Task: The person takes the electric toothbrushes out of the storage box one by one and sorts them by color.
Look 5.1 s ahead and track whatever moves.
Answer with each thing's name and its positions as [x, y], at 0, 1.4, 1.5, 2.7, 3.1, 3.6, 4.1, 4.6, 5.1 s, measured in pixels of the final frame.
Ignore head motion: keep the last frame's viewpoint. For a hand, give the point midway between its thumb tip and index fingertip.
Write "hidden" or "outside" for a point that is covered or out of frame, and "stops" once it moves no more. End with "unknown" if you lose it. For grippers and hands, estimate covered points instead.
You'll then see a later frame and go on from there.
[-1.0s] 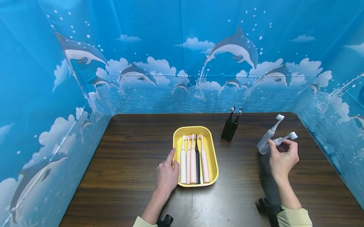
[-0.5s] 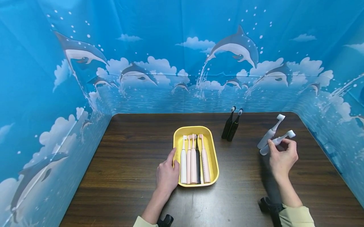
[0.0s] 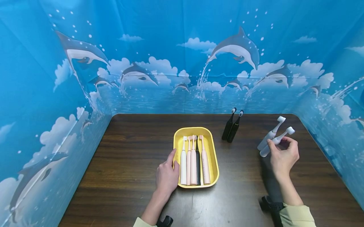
right hand: [273, 139] [218, 142] [207, 146] [188, 166] [189, 161] [190, 156] [189, 146] [186, 143] [182, 147]

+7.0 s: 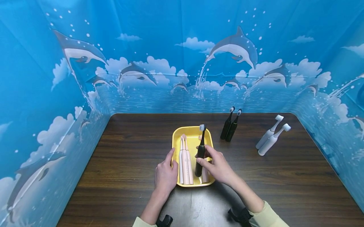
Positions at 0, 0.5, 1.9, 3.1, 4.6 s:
black electric toothbrush: [201, 153] [210, 145] [214, 144] [219, 140] [237, 134]
right hand: [193, 155] [202, 145] [206, 143] [211, 139] [231, 138]

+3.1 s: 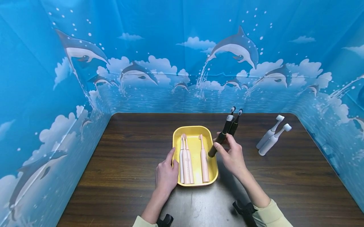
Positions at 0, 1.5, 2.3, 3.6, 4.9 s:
black electric toothbrush: [220, 139] [237, 134] [235, 130] stops
right hand: [212, 139] [231, 137] [231, 133] [203, 135] [184, 161]

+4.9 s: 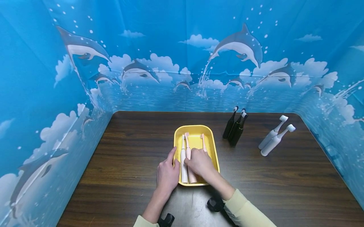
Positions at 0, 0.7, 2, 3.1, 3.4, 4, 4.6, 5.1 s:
pink electric toothbrush: [190, 159] [197, 147] [232, 146] [249, 159] [248, 161] stops
right hand: [185, 161] [191, 149] [223, 147] [241, 160] [241, 161] [240, 162] [241, 160] [239, 164]

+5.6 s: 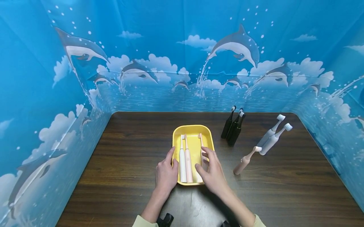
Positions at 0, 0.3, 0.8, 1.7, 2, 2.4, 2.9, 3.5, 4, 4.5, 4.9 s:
pink electric toothbrush: [203, 158] [203, 157] [200, 157] [193, 158] [191, 157] [189, 157] [194, 151] [207, 148] [214, 151] [227, 158] [248, 166]
right hand: [195, 156] [196, 152] [194, 151] [191, 152] [187, 157] [186, 158] [190, 152] [204, 149] [210, 153] [222, 162] [242, 168]

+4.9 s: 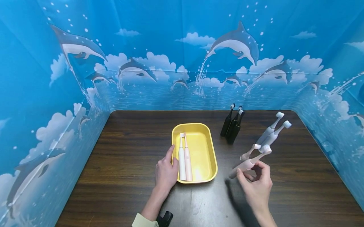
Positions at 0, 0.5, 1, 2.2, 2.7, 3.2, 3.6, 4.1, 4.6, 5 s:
right hand: [241, 166] [249, 170] [245, 167] [242, 166] [240, 166] [243, 165] [261, 169] [194, 153] [187, 150] [184, 157]

